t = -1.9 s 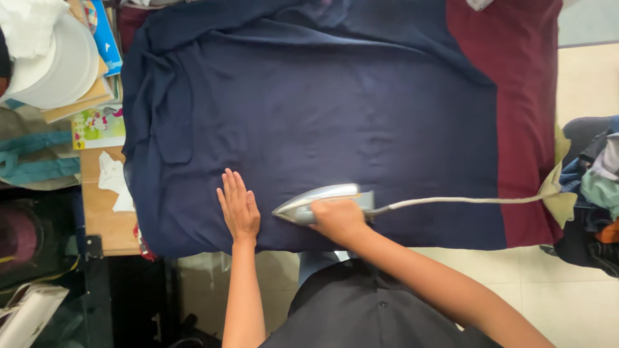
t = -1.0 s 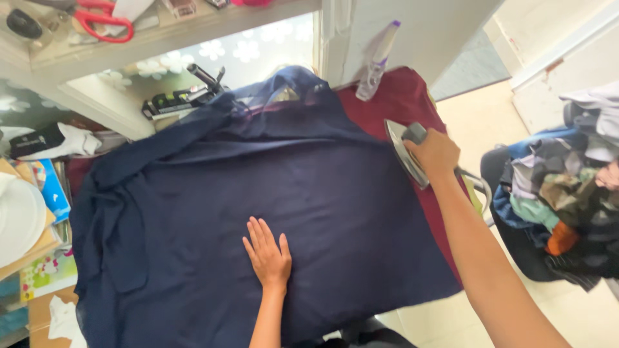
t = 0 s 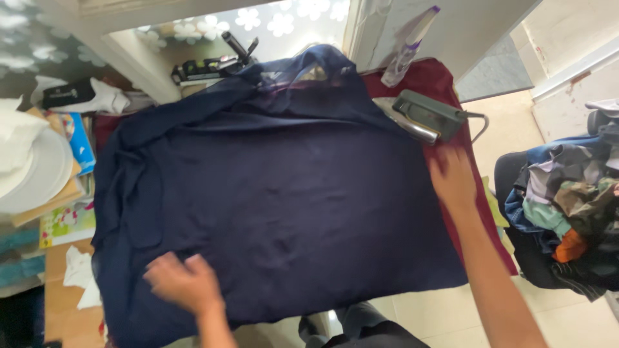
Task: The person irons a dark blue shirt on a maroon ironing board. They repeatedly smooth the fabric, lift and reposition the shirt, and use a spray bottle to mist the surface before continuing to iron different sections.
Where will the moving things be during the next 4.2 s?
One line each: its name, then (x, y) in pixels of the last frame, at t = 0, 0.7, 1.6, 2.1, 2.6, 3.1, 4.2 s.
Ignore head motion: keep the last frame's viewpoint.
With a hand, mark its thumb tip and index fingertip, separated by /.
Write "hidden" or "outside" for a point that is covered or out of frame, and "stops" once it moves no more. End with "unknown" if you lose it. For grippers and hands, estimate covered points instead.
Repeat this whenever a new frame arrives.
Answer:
dark blue shirt: (276, 203) (284, 198) (314, 236) (308, 219) (270, 221) (277, 225) (267, 193)
left hand: (193, 260)/(169, 258) (114, 337)/(117, 337) outside (118, 295)/(129, 291) (110, 217)/(93, 207) (139, 202)/(132, 192) (129, 116)/(128, 113)
right hand: (432, 161)/(442, 149) (460, 214)/(464, 216) (474, 274)/(490, 273) (450, 219)/(461, 213) (384, 151)/(386, 146) (353, 112)/(351, 108) (379, 68)/(385, 68)

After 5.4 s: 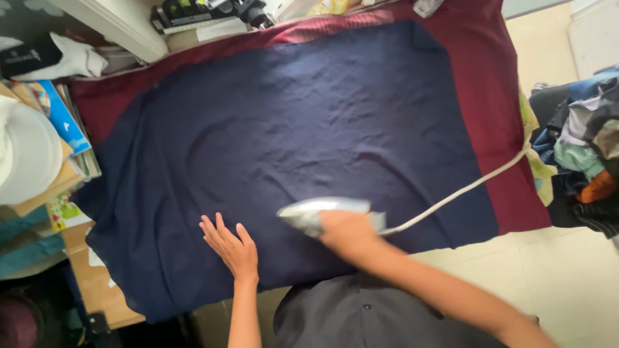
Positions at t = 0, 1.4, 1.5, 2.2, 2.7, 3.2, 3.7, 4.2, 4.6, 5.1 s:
grey and silver clothes iron: (327, 216) (426, 184) (382, 205) (403, 180) (259, 216) (325, 182) (292, 183) (247, 191) (220, 112) (254, 171)
left hand: (239, 225)/(217, 214) (246, 231)/(222, 220) (247, 231)/(224, 220) (217, 245)/(192, 240) (174, 265)/(149, 261) (179, 259)/(154, 251) (150, 211)/(145, 202) (162, 133)/(151, 117) (161, 131)/(148, 108) (158, 126)/(143, 104)
right hand: (324, 230)/(328, 218) (429, 198)/(429, 180) (383, 224)/(385, 208) (401, 193)/(401, 173) (260, 234)/(263, 217) (321, 195)/(329, 175) (284, 198)/(300, 178) (246, 205)/(250, 189) (212, 110)/(232, 102) (245, 180)/(254, 167)

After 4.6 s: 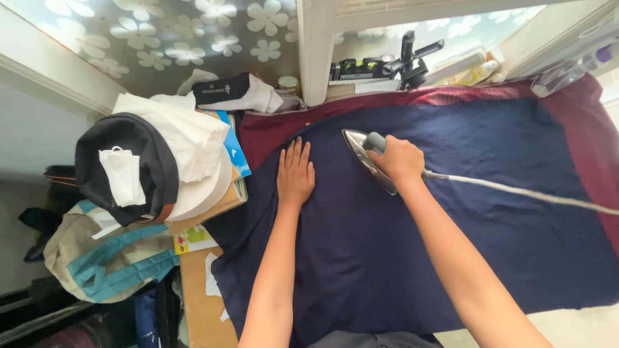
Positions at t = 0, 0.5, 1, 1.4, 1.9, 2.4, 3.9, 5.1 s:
grey and silver clothes iron: (371, 158) (396, 218) (370, 133) (366, 129) (431, 260) (394, 142) (434, 180) (433, 139)
left hand: (311, 164)/(307, 142) (312, 160)/(307, 138) (310, 158)/(305, 135) (310, 159)/(306, 137) (335, 171)/(327, 145) (356, 169)/(341, 143) stops
right hand: (368, 155)/(388, 151) (390, 226)/(401, 215) (364, 130)/(383, 122) (362, 128)/(380, 122) (426, 256)/(440, 252) (393, 139)/(412, 136) (433, 177)/(455, 175) (428, 131)/(449, 122)

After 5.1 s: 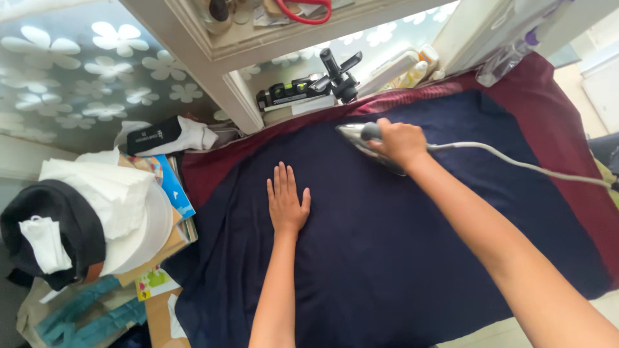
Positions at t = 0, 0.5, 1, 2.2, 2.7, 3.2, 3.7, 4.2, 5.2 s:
grey and silver clothes iron: (371, 145) (377, 134) (389, 218) (470, 230) (520, 209) (430, 202) (526, 193) (416, 156) (444, 142)
left hand: (306, 189)/(286, 166) (307, 191)/(288, 168) (313, 201)/(295, 179) (352, 238)/(335, 216) (331, 232)/(315, 212) (331, 231)/(314, 211) (330, 232)/(314, 212) (331, 230)/(314, 210) (330, 224)/(314, 202)
right hand: (365, 138)/(382, 126) (372, 133)/(386, 120) (389, 221)/(396, 209) (462, 233)/(467, 215) (504, 213)/(526, 207) (417, 210)/(423, 192) (507, 193)/(525, 181) (411, 161)/(430, 150) (436, 141)/(456, 134)

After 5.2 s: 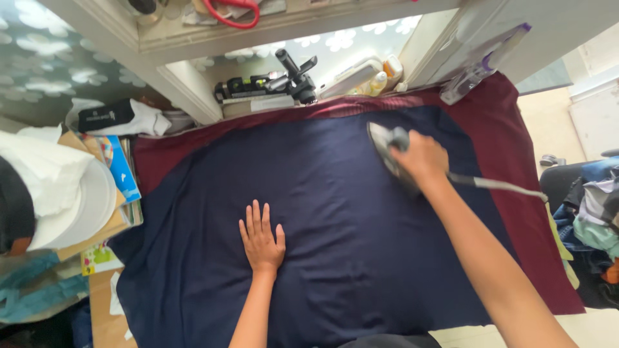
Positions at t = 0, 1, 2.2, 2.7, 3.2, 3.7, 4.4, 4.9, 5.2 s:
grey and silver clothes iron: (393, 154) (442, 191) (502, 205) (489, 156) (503, 163) stops
dark blue shirt: (309, 232) (309, 232) (309, 232) (309, 232) (309, 232) (334, 250) (340, 272) (305, 313) (253, 318)
left hand: (278, 225)/(264, 203) (277, 223)/(263, 202) (275, 223)/(261, 203) (275, 233)/(261, 214) outside outside outside outside outside
right hand: (390, 151)/(411, 146) (437, 182)/(460, 181) (498, 191)/(525, 195) (474, 145)/(502, 132) (542, 268)/(576, 268) (535, 257)/(573, 254) (514, 271)/(549, 268) outside outside

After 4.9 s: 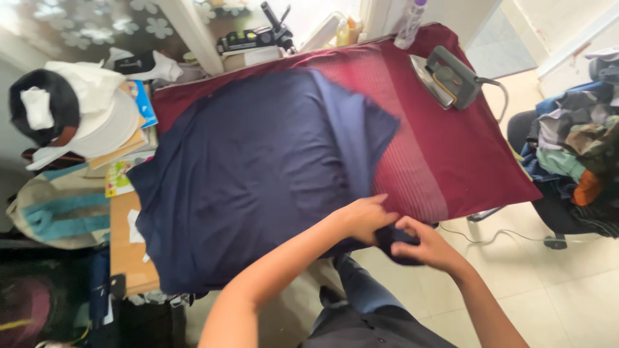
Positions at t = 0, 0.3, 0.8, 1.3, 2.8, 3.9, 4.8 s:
dark blue shirt: (266, 179) (229, 210) (304, 323) (469, 280) (398, 343) (270, 159) (256, 150)
left hand: (372, 242)/(387, 223) (288, 301)/(285, 293) outside (369, 302)/(366, 285) outside (3, 126)/outside (89, 108)/(81, 102)
right hand: (394, 249)/(397, 235) (374, 286)/(369, 280) (446, 325)/(431, 309) (606, 182)/(593, 174) (595, 189)/(587, 168) outside (356, 41)/(354, 30)

